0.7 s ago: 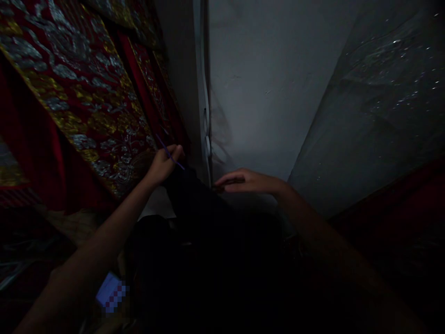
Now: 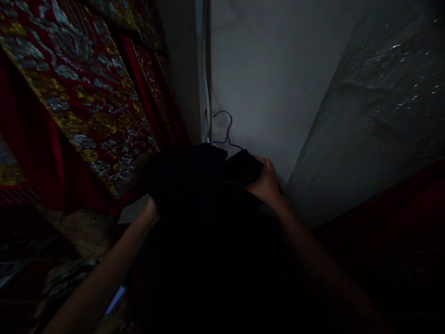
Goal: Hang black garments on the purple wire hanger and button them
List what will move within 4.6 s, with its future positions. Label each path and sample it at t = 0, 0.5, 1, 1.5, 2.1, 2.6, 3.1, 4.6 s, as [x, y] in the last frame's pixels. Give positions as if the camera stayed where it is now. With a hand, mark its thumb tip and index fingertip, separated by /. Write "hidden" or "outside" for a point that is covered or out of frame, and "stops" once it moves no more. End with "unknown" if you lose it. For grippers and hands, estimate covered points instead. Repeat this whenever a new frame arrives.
purple wire hanger: [225, 152] [209, 145] [212, 150] stops
left hand: [172, 177]/[189, 180] [183, 194]/[177, 187] [195, 214]/[204, 214] [197, 216]/[205, 220] [204, 217]/[197, 212] [204, 226]/[189, 212] [212, 224]/[212, 225] [164, 196]/[164, 200]
right hand: [241, 180]/[248, 156] [233, 170]/[239, 137] [214, 207]/[212, 211] [213, 212]/[215, 229] [214, 221]/[214, 227] [211, 221]/[214, 232] [215, 201]/[216, 211] [220, 198]/[219, 210]

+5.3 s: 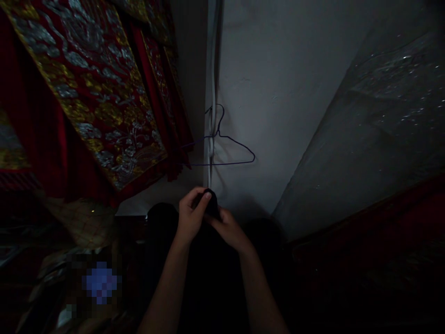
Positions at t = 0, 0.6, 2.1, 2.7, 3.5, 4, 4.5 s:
black short-sleeved dress: [211, 255] [217, 245] [204, 247] [202, 244] [219, 239] [221, 231] [216, 225]
left hand: [210, 192]/[210, 195] [217, 221]/[217, 220] [181, 207]/[187, 190] [192, 155]/[198, 152] [182, 149]/[187, 149] [191, 142]/[193, 142] [174, 147]/[173, 156]
right hand: [204, 215]/[200, 210] [232, 184]/[227, 185] [242, 173]/[245, 180] [235, 182]/[226, 178] [270, 181]/[272, 163] unknown

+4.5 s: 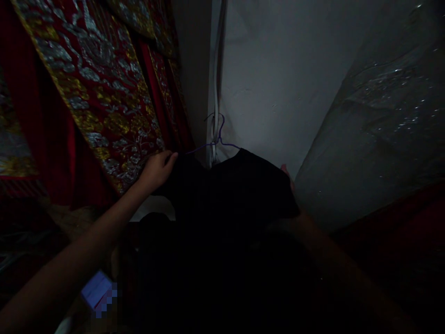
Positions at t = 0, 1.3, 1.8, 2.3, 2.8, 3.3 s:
black short-sleeved dress: [219, 232] [199, 258] [201, 220] [215, 229] [218, 233] [220, 235]
purple wire hanger: [218, 153] [192, 191] [209, 134] [212, 153] stops
left hand: [177, 153]/[176, 162] [190, 187]/[192, 192] [194, 178]/[201, 167] [213, 214]/[210, 217] [210, 229]/[206, 217] [214, 232]/[210, 224]

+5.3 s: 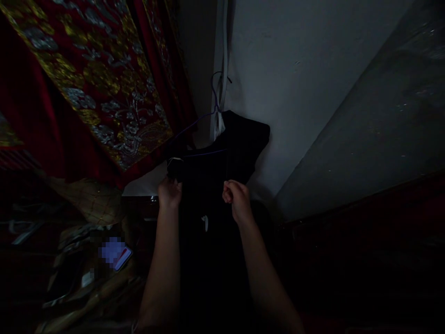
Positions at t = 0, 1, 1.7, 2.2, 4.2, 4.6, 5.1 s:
black short-sleeved dress: [212, 213] [218, 231] [202, 222] [203, 221] [216, 207] [222, 209] [172, 233]
purple wire hanger: [216, 125] [216, 125] [223, 123] [225, 125] [220, 124] [192, 132] [184, 155]
left hand: [171, 170]/[173, 174] [214, 188]/[214, 193] [174, 170]/[170, 171] unknown
right hand: [226, 182]/[227, 191] [230, 167]/[233, 175] [231, 148]/[240, 159] [231, 149]/[237, 159] [290, 134]/[258, 145] [278, 140]/[246, 151] [222, 173]/[225, 144]

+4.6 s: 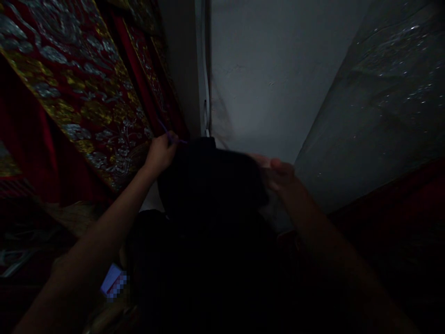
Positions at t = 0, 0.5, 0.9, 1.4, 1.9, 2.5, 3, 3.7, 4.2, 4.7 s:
black short-sleeved dress: [212, 223] [162, 251] [211, 210] [211, 221] [201, 223] [216, 221] [214, 220] [207, 217] [204, 220] [206, 223]
purple wire hanger: [182, 150] [168, 175] [228, 134] [209, 143] stops
left hand: [180, 138]/[179, 146] [204, 149]/[209, 151] [160, 174]/[177, 174] [181, 200]/[181, 198] [185, 207]/[189, 207] [218, 220]/[220, 224] [207, 182]/[206, 175] [197, 142]/[197, 145] [189, 132]/[191, 136] [170, 190]/[170, 195]
right hand: [253, 156]/[230, 165] [212, 187]/[213, 159] unknown

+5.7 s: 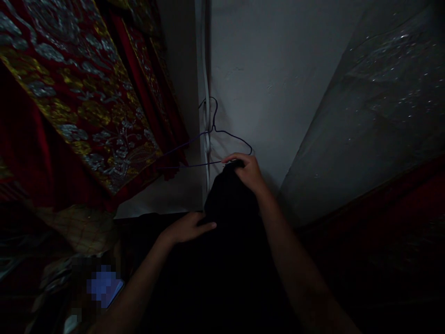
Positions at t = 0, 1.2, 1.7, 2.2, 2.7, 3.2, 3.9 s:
black short-sleeved dress: [226, 241] [212, 238] [223, 227] [214, 222] [225, 233] [183, 256] [200, 216]
purple wire hanger: [211, 141] [215, 144] [211, 140] [212, 142] [196, 149] [198, 136] [199, 128]
left hand: [215, 222]/[209, 227] [183, 148]/[192, 146] [189, 139]/[191, 135] [168, 148]/[170, 149] [199, 155]/[200, 146] unknown
right hand: [230, 169]/[220, 164] [247, 175]/[246, 158] unknown

